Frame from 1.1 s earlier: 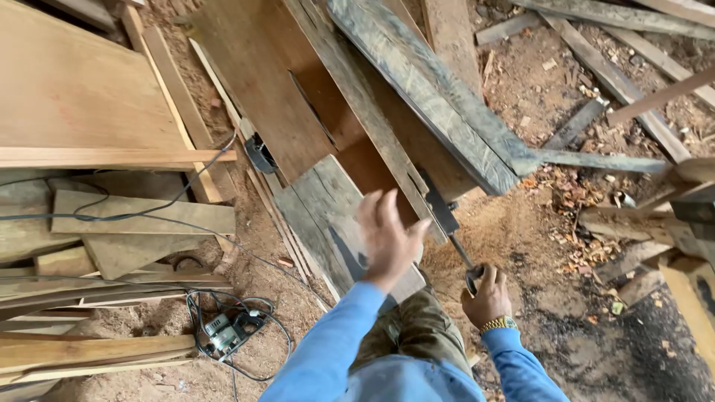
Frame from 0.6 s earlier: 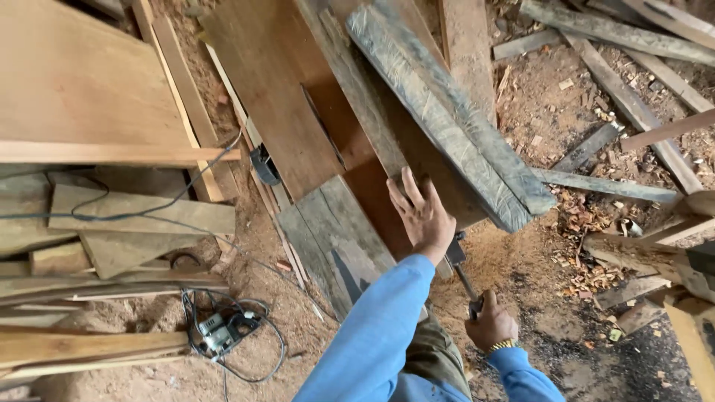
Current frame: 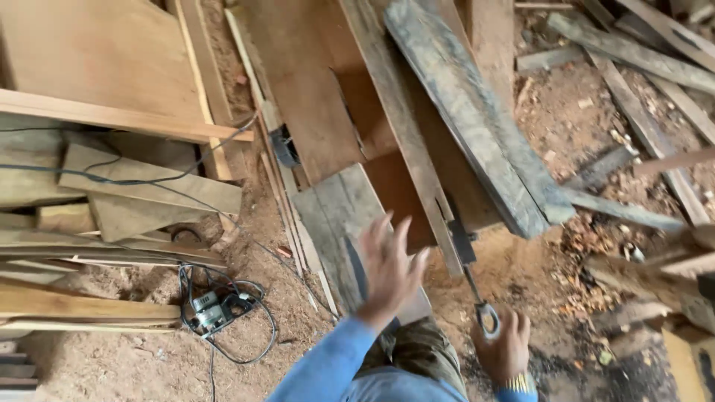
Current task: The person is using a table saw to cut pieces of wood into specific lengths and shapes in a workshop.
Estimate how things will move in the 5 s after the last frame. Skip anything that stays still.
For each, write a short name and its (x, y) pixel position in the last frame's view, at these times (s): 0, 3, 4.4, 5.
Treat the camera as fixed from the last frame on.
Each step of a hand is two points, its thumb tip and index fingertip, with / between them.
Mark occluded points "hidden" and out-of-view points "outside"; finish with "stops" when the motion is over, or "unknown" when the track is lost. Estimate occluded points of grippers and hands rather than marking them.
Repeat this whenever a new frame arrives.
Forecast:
wide weathered wooden board: (346, 234) (364, 229) (328, 299) (335, 309)
ring-handled clamp screw: (487, 318) (444, 315) stops
left hand: (427, 250)/(405, 220) (336, 250)/(334, 245) (340, 315)/(335, 308) (349, 316)/(356, 297)
right hand: (471, 325)/(494, 306) (422, 314)/(416, 324) (389, 378)/(396, 343) unknown

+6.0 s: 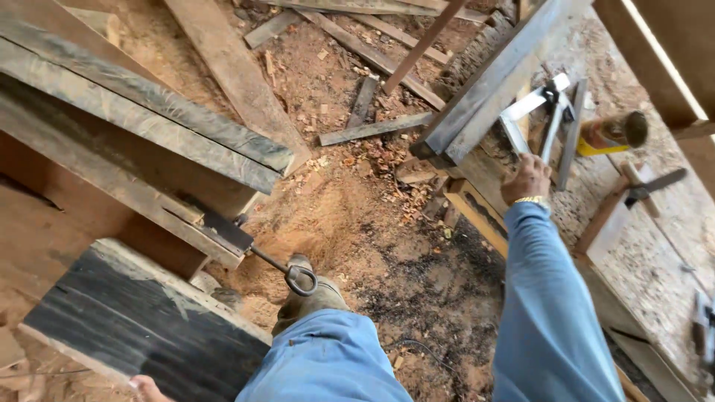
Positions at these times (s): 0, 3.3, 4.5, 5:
wide weathered wooden board: hidden (253, 331) hidden (138, 375)
metal try square: (520, 115) outside (519, 139) (497, 159)
right hand: (508, 171)/(521, 155) (321, 350)/(317, 337) (491, 198)/(491, 204) (364, 302)/(344, 263)

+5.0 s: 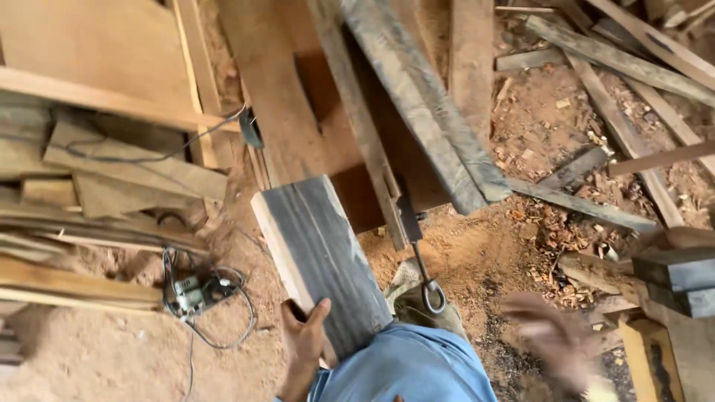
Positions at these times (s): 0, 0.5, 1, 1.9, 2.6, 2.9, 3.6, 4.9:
wide weathered wooden board: (321, 266) (341, 250) (333, 229) (336, 201) (338, 190) (336, 183) (342, 176) (337, 165)
metal try square: outside outside (667, 326) (667, 326) (667, 326) (667, 326) hidden hidden
left hand: (326, 300)/(310, 302) (333, 300)/(295, 282) (351, 317)/(297, 270) (351, 289)/(305, 246) (350, 277)/(303, 236) (350, 271)/(301, 229) (348, 265)/(301, 220) (347, 252)/(301, 207)
right hand: (507, 346)/(501, 303) (356, 315)/(361, 281) (369, 294)/(384, 258) (401, 253)/(373, 217) (401, 252)/(371, 207) (398, 233)/(373, 199) (386, 250)/(377, 193) (381, 247)/(371, 183)

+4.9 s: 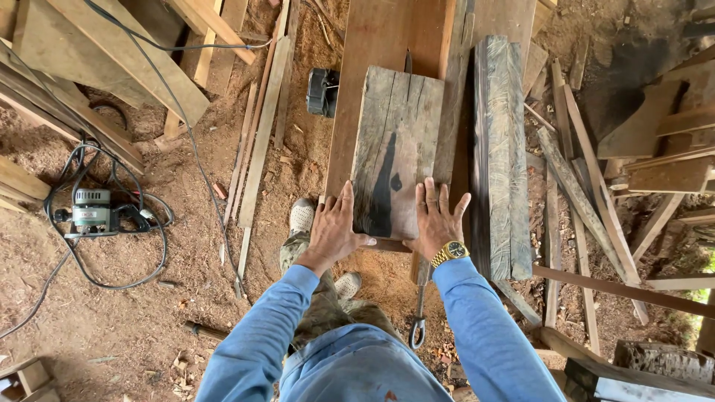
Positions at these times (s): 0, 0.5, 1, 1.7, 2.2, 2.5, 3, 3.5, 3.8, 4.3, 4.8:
wide weathered wooden board: (397, 153) (397, 149) (398, 144) (396, 137) (396, 133) (394, 134) (394, 131) (392, 127) (392, 123) (393, 115) (396, 110)
left hand: (371, 239)/(345, 179) (375, 238)/(347, 176) (376, 234)/(346, 171) (376, 229)/(345, 165) (376, 225)/(346, 162) (376, 225)/(345, 162) (376, 221)/(345, 158) (376, 219)/(344, 156) (378, 218)/(344, 154) (379, 212)/(344, 148) (379, 207)/(345, 142)
right hand: (404, 246)/(422, 184) (407, 243)/(422, 180) (407, 238)/(422, 175) (406, 232)/(422, 169) (407, 228)/(422, 165) (408, 227)/(421, 164) (408, 222)/(422, 159) (408, 221)/(422, 157) (409, 217)/(422, 153) (411, 212)/(423, 147) (411, 209)/(424, 142)

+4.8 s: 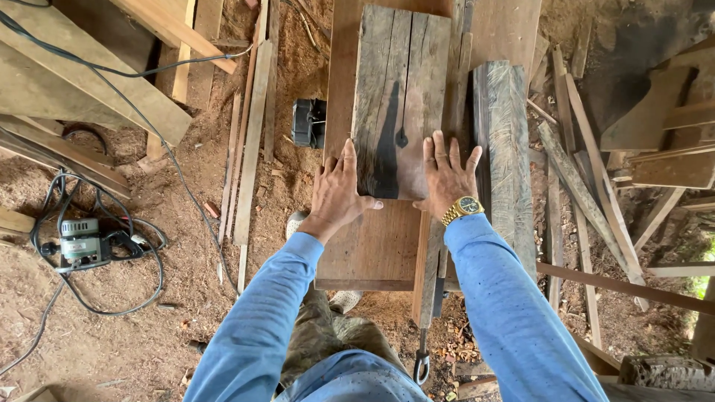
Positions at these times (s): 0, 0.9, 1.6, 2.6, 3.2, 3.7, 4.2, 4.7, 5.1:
wide weathered wooden board: (400, 103) (404, 97) (405, 93) (394, 89) (384, 66) (391, 102) (369, 154) (352, 268) (356, 220)
narrow dark-faced wood strip: hidden hidden hidden (424, 95) (435, 70) (453, 86) (496, 102) (364, 306) (231, 302)
left hand: (381, 207)/(345, 138) (380, 200)/(347, 127) (381, 192)/(347, 119) (385, 184)/(349, 115) (379, 152)/(339, 104) (373, 166)/(347, 130) (357, 211)/(330, 173) (359, 319)/(331, 286) (350, 311)/(340, 290)
right hand: (415, 208)/(430, 138) (416, 201)/(433, 130) (418, 194)/(433, 123) (419, 184)/(436, 111) (425, 172)/(454, 96) (446, 122)/(488, 87) (513, 158)/(499, 131) (399, 316)/(393, 254) (284, 299)/(289, 255)

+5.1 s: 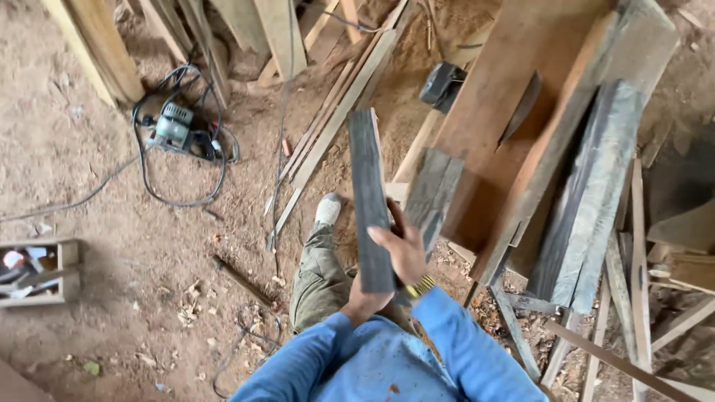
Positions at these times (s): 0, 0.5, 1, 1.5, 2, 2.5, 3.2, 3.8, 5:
wide weathered wooden board: (430, 201) (420, 199) (475, 231) (480, 237) (484, 232) (485, 227) (488, 225) (489, 220) (493, 215)
narrow dark-faced wood strip: (371, 199) (440, 210) stops
left hand: (394, 279)/(391, 259) (394, 266)/(381, 234) (440, 270)/(432, 242) (455, 266)/(447, 251) (464, 253)/(453, 248) (464, 251)/(450, 249) (466, 247)/(452, 246) (468, 242)/(454, 239) (414, 230)/(396, 226)
right hand: (374, 232)/(381, 200) (370, 262)/(396, 217) (436, 301)/(460, 267) (434, 310)/(466, 270) (437, 305)/(475, 262) (439, 304)/(476, 259) (442, 302)/(478, 256) (445, 299)/(481, 250) (453, 288)/(485, 238)

